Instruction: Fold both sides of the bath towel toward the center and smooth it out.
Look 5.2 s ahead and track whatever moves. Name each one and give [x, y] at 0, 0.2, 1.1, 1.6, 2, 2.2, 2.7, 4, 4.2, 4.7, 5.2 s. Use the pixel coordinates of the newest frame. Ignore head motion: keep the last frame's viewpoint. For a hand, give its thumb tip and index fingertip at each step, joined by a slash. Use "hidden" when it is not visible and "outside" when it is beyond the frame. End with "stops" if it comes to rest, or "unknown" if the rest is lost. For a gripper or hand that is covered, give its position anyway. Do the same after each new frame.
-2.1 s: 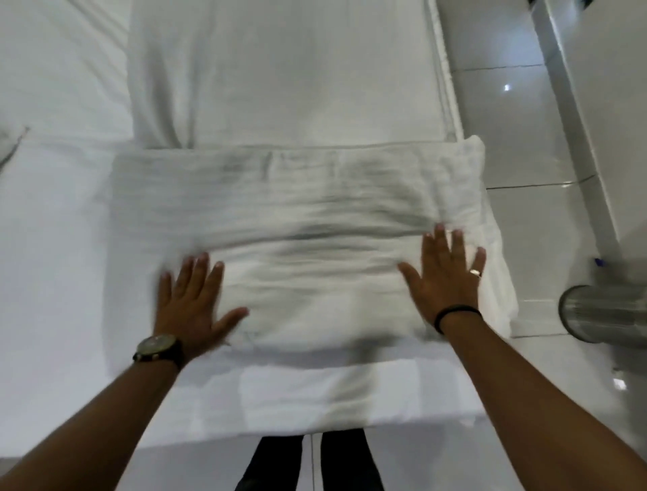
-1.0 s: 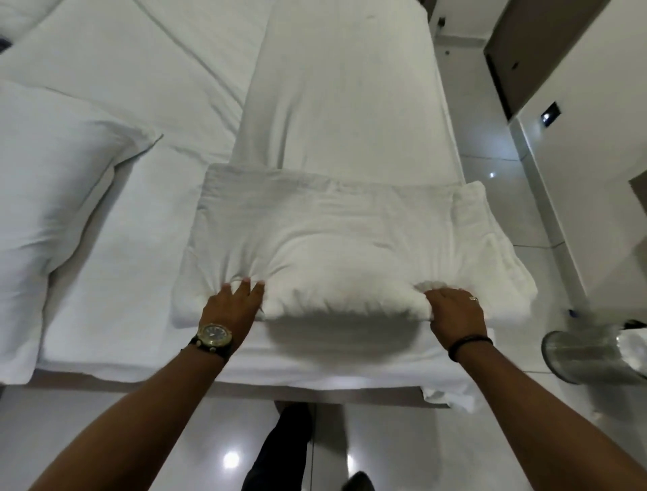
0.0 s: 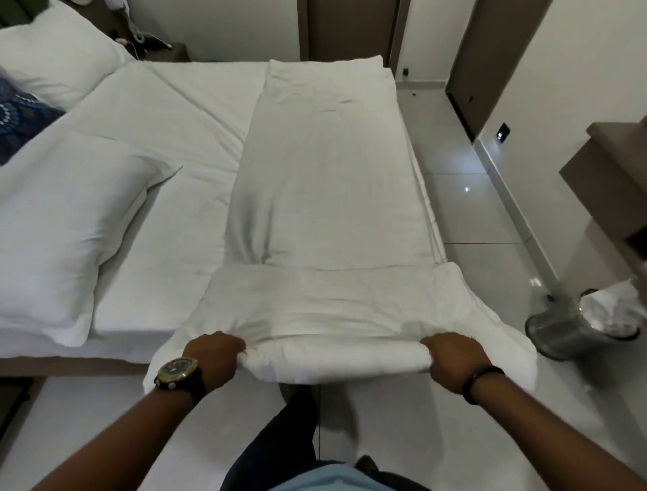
white bath towel: [334, 238] [326, 194] [319, 167] [325, 187] [328, 188] [328, 192] [328, 194] [316, 179] [321, 170] [325, 172] [321, 176]
left hand: [231, 359]/[241, 355] [229, 264]/[234, 260] [258, 147]/[261, 145] [308, 198]/[299, 182] [330, 215]/[319, 202] [301, 249]/[284, 231] [286, 245]/[290, 239] [255, 197]/[263, 195] [274, 161]/[277, 147] [293, 224]/[275, 210] [359, 171]/[341, 174]
right hand: [427, 364]/[417, 349] [419, 265]/[412, 249] [391, 144]/[394, 150] [347, 187]/[359, 181] [359, 204]/[368, 195] [409, 247]/[424, 234] [387, 259]/[379, 241] [377, 206]/[379, 203] [371, 158]/[374, 147] [372, 204]/[390, 201] [414, 154]/[424, 158]

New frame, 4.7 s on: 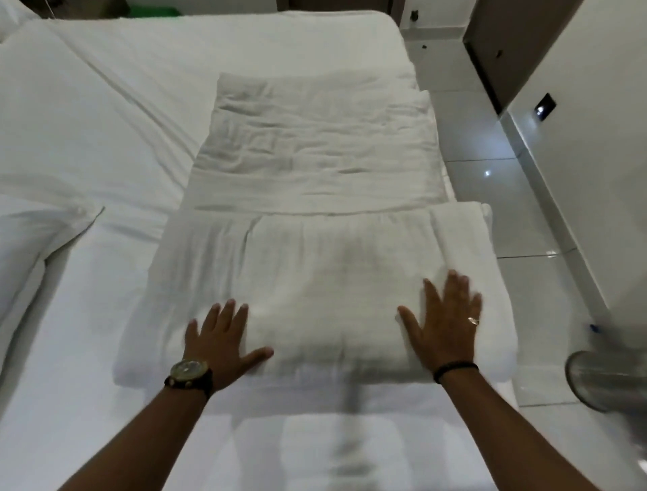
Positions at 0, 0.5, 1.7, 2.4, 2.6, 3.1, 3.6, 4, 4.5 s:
white bath towel: [318, 243] [313, 235] [312, 253] [309, 246] [307, 246] [296, 320] outside outside [301, 320]
left hand: [270, 349]/[243, 305] [372, 227]/[343, 220] [335, 364]/[317, 322] [193, 401]/[213, 330] [191, 359]/[208, 335] [161, 466]/[173, 439] outside outside [173, 254]/[170, 240]
right hand: [400, 307]/[426, 287] [465, 203]/[479, 204] [389, 339]/[404, 305] [362, 384]/[348, 332] [409, 370]/[392, 322] [409, 456]/[397, 428] outside outside [415, 266]/[417, 259]

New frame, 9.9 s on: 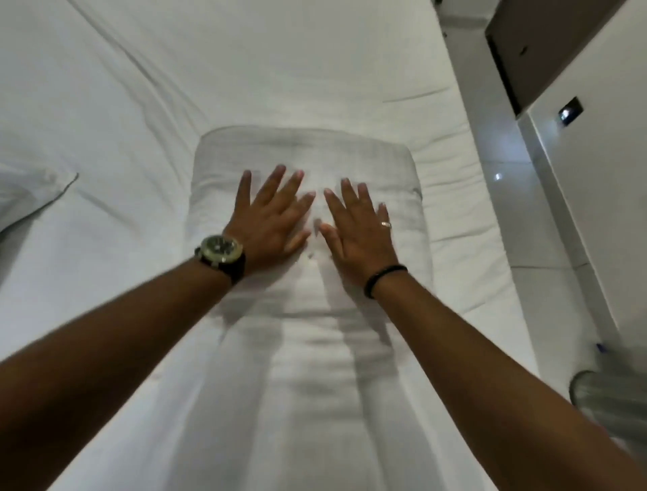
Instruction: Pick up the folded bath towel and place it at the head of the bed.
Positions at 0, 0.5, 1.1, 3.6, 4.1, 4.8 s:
white bath towel: [305, 314] [322, 298] [311, 331] hidden hidden outside
left hand: [308, 233]/[310, 194] [289, 182]/[255, 144] [205, 303]/[225, 314] unknown
right hand: [321, 226]/[328, 191] [377, 181]/[404, 175] [415, 309]/[397, 326] unknown

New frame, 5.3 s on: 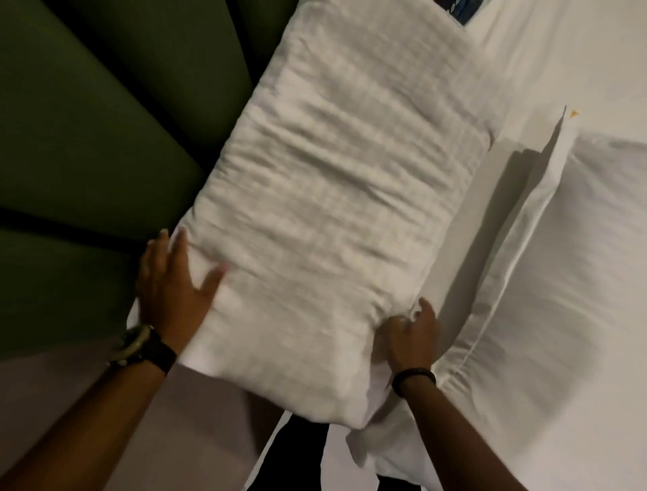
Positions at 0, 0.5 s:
left hand: [228, 268]/[185, 235] [301, 318]/[264, 262]
right hand: [395, 316]/[414, 299] [406, 185]/[433, 156]

